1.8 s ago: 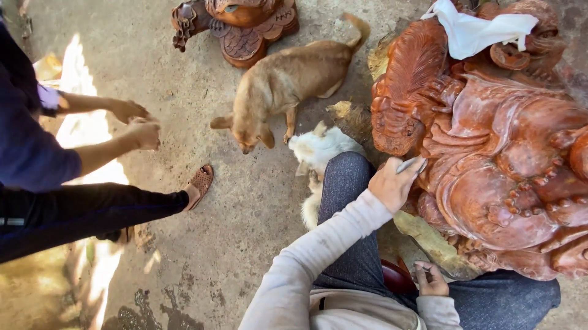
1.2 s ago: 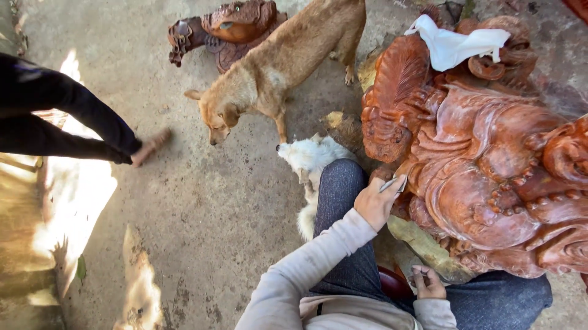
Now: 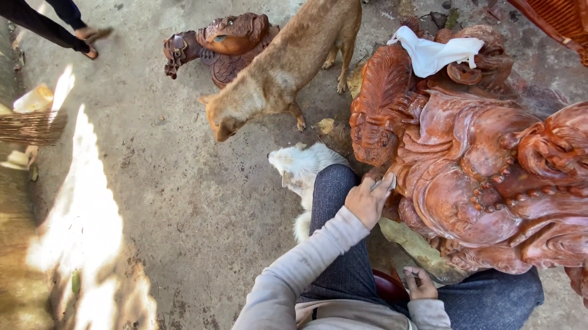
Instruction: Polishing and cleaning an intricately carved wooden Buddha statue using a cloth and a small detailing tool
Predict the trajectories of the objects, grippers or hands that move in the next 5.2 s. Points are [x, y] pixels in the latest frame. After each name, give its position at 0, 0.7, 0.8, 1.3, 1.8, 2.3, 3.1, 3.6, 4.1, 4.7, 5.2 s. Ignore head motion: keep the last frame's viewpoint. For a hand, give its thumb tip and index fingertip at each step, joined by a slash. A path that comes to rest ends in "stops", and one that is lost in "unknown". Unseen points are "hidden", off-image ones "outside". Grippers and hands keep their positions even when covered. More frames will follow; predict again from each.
small folded grey sandpaper: [387, 182] [386, 194] [397, 183] [400, 177] [393, 179] [375, 176] [398, 187] [400, 191] [419, 169] [407, 176] [413, 186]
left hand: [387, 190]/[390, 172] [388, 203]/[394, 185] [393, 194]/[398, 175] [395, 189]/[403, 172] [393, 185]/[403, 170] [375, 183]/[383, 171] [398, 199]/[399, 184] [391, 202]/[400, 180] [397, 184]/[417, 167] [388, 190]/[402, 172] [391, 205]/[407, 183]

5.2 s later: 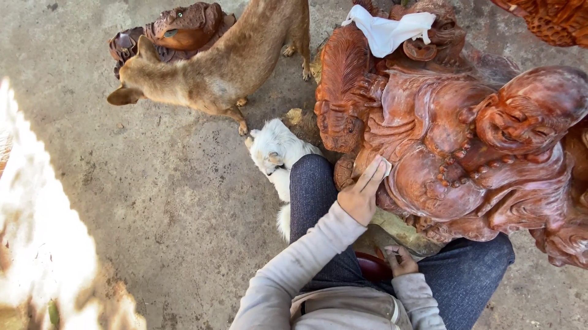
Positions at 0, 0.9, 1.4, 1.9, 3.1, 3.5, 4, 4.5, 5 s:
small folded grey sandpaper: [385, 168] [359, 177] [386, 224] [393, 258] [360, 156] [360, 156] [363, 154] [358, 164] [357, 163]
left hand: [366, 189]/[379, 166] [351, 183]/[359, 174] [377, 230]/[369, 228] [397, 260]/[395, 246] [356, 163]/[358, 151] [357, 160]/[357, 152] [359, 156]/[362, 152] [355, 168]/[356, 159] [346, 167]/[356, 160]
right hand: [388, 248]/[386, 246] [389, 248]/[388, 245] [391, 259]/[402, 239] [395, 265]/[397, 242] [399, 248]/[391, 236] [398, 247]/[391, 237] [396, 248]/[390, 239] [391, 248]/[385, 243] [389, 250]/[383, 244]

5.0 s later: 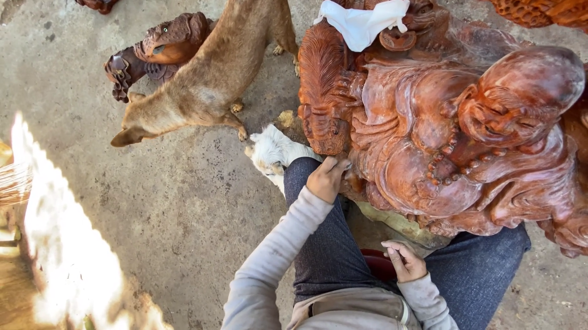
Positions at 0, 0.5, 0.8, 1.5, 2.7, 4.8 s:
left hand: [337, 169]/[345, 161] [338, 167]/[343, 160] [340, 166]/[343, 159] [343, 167]/[346, 159] [338, 173]/[339, 165] [353, 163]/[345, 155]
right hand: [391, 250]/[384, 244] [389, 249]/[382, 244] [386, 248]/[379, 244] [382, 248]/[376, 244] [381, 249]/[374, 245] [374, 229]/[368, 227]

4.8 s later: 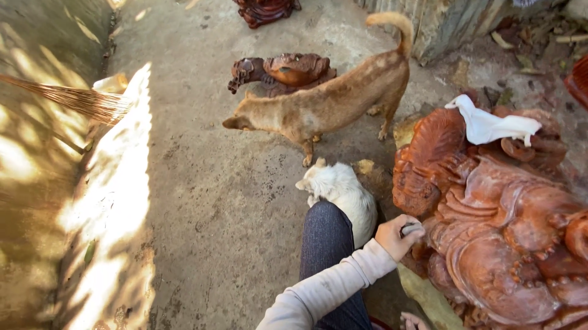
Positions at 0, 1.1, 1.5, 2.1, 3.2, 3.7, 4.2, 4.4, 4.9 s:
small folded grey sandpaper: [411, 229] [413, 260] [413, 260] [413, 241] [421, 256] [413, 264] [417, 254] [416, 258] [406, 248]
left hand: [424, 233]/[418, 223] [414, 261]/[405, 266] [414, 260]/[407, 265] [415, 240]/[409, 244] [419, 258]/[414, 261] [414, 265]/[410, 266] [413, 254]/[417, 255] [413, 259]/[415, 261] [407, 250]/[402, 252]
right hand: [406, 308]/[400, 304] [410, 329]/[405, 323] outside/[408, 324] outside/[408, 329] outside/[413, 329] outside/[408, 328] stops

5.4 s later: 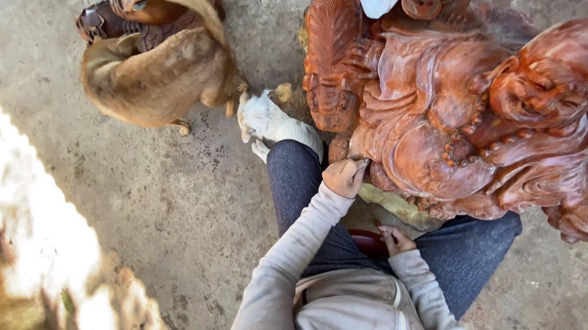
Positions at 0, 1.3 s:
small folded grey sandpaper: [362, 166] [354, 179]
left hand: [363, 165]/[360, 169] [358, 177]/[353, 177]

